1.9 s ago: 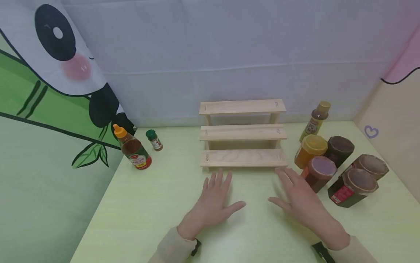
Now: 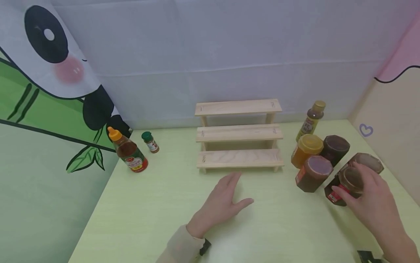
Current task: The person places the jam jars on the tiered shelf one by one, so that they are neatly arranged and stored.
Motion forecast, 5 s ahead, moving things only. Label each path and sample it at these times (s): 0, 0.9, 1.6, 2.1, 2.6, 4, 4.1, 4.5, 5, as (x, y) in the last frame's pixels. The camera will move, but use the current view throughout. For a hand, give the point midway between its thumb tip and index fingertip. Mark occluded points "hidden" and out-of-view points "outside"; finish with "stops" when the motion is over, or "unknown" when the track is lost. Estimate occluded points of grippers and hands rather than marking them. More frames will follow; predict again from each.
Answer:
left hand: (240, 185) (207, 161) (193, 158) (192, 159) (195, 162) stops
right hand: (336, 174) (345, 177) (344, 180) (349, 184) (347, 186) (345, 188) stops

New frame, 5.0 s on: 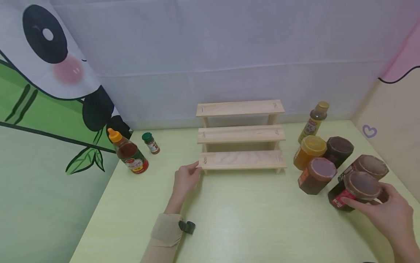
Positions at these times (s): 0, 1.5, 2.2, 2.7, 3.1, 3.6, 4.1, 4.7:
dark jam jar with pink label: (354, 191) (311, 164) (258, 144) (233, 129) (223, 122) (217, 120) stops
right hand: (349, 193) (306, 161) (252, 140) (226, 126) (216, 119) (211, 116) (211, 120) (233, 134)

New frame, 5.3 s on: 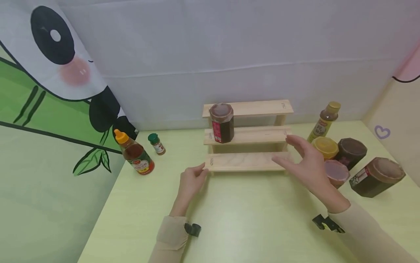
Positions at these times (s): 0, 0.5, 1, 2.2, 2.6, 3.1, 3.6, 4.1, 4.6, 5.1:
red jam jar with orange label: (335, 174) (335, 174) (335, 174) (328, 178) (329, 179) (328, 179) (325, 175) (316, 168) (306, 160) (287, 145)
right hand: (274, 148) (305, 158) (321, 169) (324, 178) (322, 177) (322, 177) (319, 174) (309, 166) (300, 157) (280, 142)

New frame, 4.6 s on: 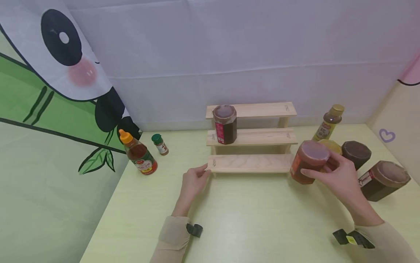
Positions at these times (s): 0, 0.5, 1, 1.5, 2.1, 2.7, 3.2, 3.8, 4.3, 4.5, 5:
red jam jar with orange label: (309, 162) (290, 146) (273, 131) (263, 124) (258, 123) (265, 121) (273, 122) stops
right hand: (303, 160) (282, 144) (265, 129) (255, 123) (250, 121) (256, 119) (264, 120) (268, 121) (280, 121) (283, 124) (298, 138)

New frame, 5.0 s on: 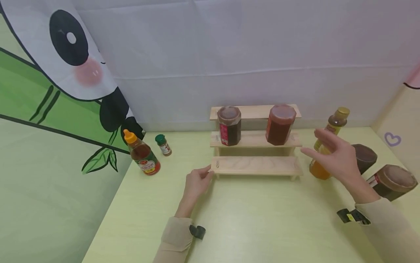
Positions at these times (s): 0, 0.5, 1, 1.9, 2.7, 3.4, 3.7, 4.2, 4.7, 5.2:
dark jam jar with white label: (391, 183) (391, 183) (391, 183) (386, 184) (387, 185) (374, 189) (362, 190) (346, 187) (331, 181) (313, 169)
right hand: (303, 140) (335, 149) (376, 156) (386, 176) (387, 178) (363, 184) (351, 191) (335, 189) (322, 181) (301, 171)

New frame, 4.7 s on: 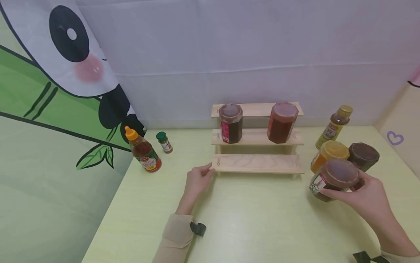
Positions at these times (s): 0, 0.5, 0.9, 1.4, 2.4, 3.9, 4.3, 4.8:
dark jam jar with white label: (333, 180) (315, 168) (291, 161) (264, 154) (234, 152) (231, 154) stops
right hand: (323, 180) (303, 169) (279, 162) (254, 154) (225, 150) (233, 154) (241, 155) (252, 158)

